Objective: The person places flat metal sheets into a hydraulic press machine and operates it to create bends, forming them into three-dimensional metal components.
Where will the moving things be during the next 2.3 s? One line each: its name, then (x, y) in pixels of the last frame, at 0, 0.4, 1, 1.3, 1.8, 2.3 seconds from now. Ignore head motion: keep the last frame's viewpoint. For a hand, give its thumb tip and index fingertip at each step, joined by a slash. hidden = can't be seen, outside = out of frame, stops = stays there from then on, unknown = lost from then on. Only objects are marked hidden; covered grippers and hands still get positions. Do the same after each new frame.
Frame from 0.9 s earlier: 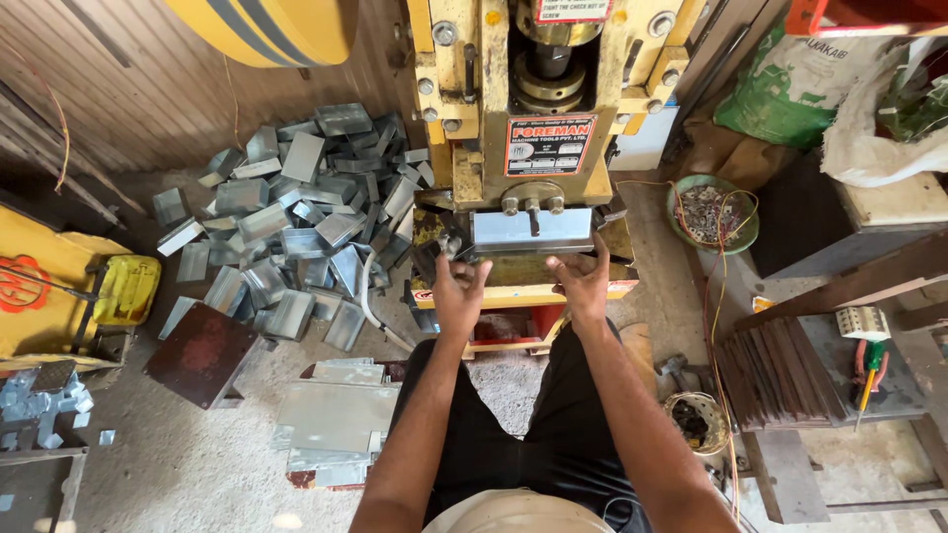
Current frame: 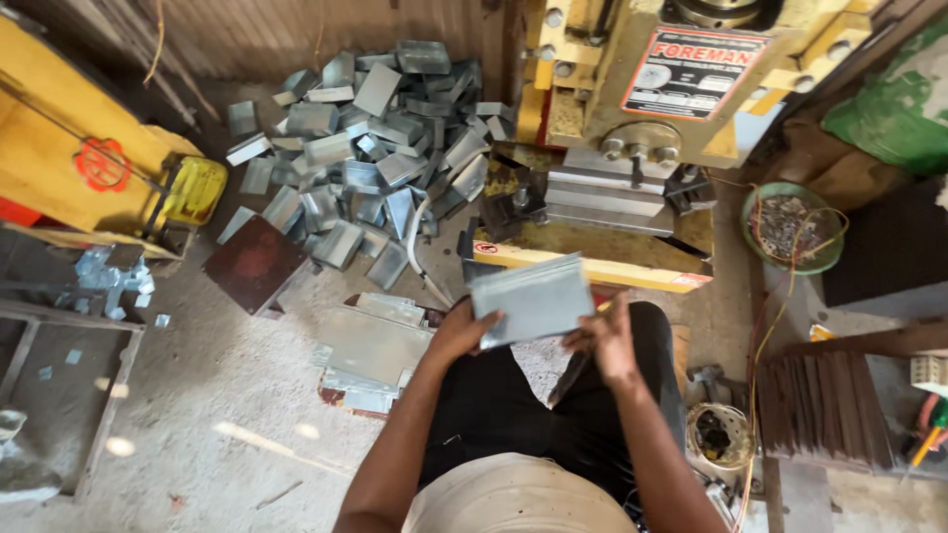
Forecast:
bent metal sheet: (532, 301) (405, 278) (425, 65) stops
flat metal sheet: (372, 348) (372, 348) (372, 348) (372, 348) (368, 328) (363, 331)
left hand: (493, 309)/(483, 316) (396, 302)/(407, 310) (421, 346)/(406, 326) (421, 375)/(402, 347) (440, 344)/(445, 326) (370, 365)/(334, 350)
right hand: (585, 317)/(619, 287) (510, 340)/(500, 330) (549, 331)/(539, 330) (542, 337)/(532, 337) (549, 340)/(541, 338) (549, 332)/(540, 333)

